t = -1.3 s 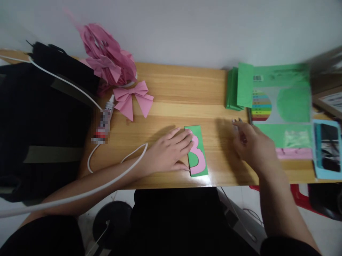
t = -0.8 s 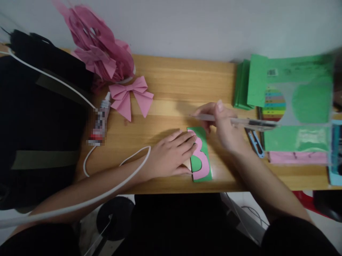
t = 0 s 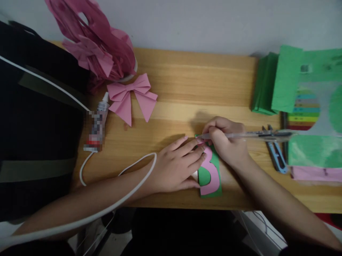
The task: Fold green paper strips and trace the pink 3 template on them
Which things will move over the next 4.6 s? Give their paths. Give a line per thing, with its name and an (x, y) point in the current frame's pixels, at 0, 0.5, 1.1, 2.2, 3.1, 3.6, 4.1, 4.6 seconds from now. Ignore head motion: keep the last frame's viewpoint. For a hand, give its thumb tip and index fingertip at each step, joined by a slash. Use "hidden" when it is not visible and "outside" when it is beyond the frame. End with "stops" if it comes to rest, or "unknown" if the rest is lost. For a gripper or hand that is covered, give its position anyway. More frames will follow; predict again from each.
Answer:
clear plastic pen: (246, 135) (244, 136) (245, 136) (245, 137) (247, 141) (252, 145) (254, 148) (255, 153)
left hand: (204, 185)/(206, 155) (203, 185)/(205, 155) (203, 182)/(206, 155) (201, 178)/(206, 155) stops
right hand: (210, 129)/(206, 137) (209, 130)/(204, 137) (210, 130)/(206, 137) (210, 130)/(205, 137) (213, 131)/(208, 139) (214, 132)/(209, 139) (217, 134)/(210, 141) (219, 135)/(212, 143)

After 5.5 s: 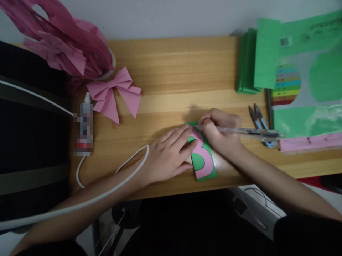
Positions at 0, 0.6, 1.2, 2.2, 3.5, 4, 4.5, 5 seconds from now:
clear plastic pen: (239, 131) (240, 133) (240, 135) (244, 139) (246, 140) (247, 142) (248, 144) (250, 143)
left hand: (192, 164)/(195, 142) (190, 164)/(195, 143) (191, 163)/(195, 142) (192, 164)/(195, 141) (191, 162)/(197, 142) (195, 172)/(196, 142) stops
right hand: (206, 121)/(200, 129) (208, 123)/(201, 131) (208, 123)/(201, 131) (210, 126)/(204, 134) (212, 128)/(207, 136) (213, 129)/(207, 137) stops

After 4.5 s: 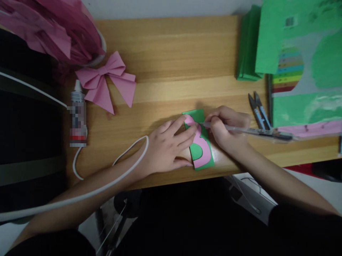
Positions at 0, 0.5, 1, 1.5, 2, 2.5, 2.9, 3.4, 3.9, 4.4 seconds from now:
clear plastic pen: (247, 131) (249, 130) (248, 129) (248, 131) (250, 134) (252, 137) (252, 138) (252, 139) (253, 139) (254, 143)
right hand: (213, 118)/(207, 126) (214, 118)/(208, 126) (214, 118)/(208, 126) (214, 119)/(207, 126) (215, 122)/(209, 129) (215, 123)/(210, 130) (215, 124)/(210, 132) (216, 125)/(211, 133) (216, 125)/(211, 134) (216, 128)/(210, 137)

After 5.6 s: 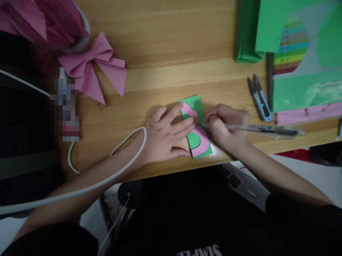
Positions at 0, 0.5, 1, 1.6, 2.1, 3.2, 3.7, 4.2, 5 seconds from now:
clear plastic pen: (252, 129) (252, 129) (240, 150) (227, 173) (229, 176) (243, 116) (236, 112) (235, 111) (232, 112)
left hand: (189, 151)/(196, 123) (189, 152)/(195, 124) (189, 151)/(195, 124) (183, 148)/(192, 127) (178, 151)/(187, 129) stops

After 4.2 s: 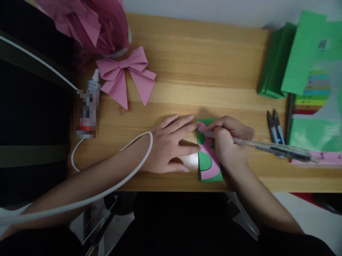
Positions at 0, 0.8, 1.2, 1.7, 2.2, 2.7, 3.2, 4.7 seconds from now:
clear plastic pen: (259, 146) (255, 145) (260, 144) (257, 145) (262, 147) (257, 147) (265, 147) (262, 158)
right hand: (214, 128)/(204, 133) (213, 126)/(203, 130) (214, 126)/(206, 130) (213, 127)/(204, 131) (216, 129)/(208, 137) (213, 127)/(203, 131) (215, 129)/(208, 136) (219, 133)/(209, 137)

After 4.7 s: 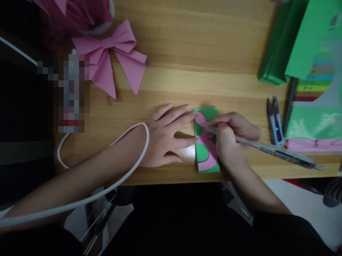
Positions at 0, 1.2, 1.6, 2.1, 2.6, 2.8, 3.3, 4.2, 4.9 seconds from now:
clear plastic pen: (262, 147) (265, 148) (269, 147) (268, 146) (267, 148) (265, 148) (263, 148) (238, 191) (242, 190)
left hand: (182, 160)/(197, 141) (185, 157)/(197, 141) (182, 158)/(197, 140) (184, 158)/(197, 141) (182, 159)/(197, 140) (183, 156)/(196, 140) (184, 157)/(196, 141) (182, 157)/(195, 139) (183, 188)/(200, 166)
right hand: (217, 123)/(207, 127) (218, 125)/(209, 129) (222, 125)/(211, 131) (222, 125)/(212, 135) (219, 130)/(209, 139) (217, 130)/(207, 139) (211, 131)/(204, 140) (212, 168)/(210, 153) (215, 165)/(210, 152)

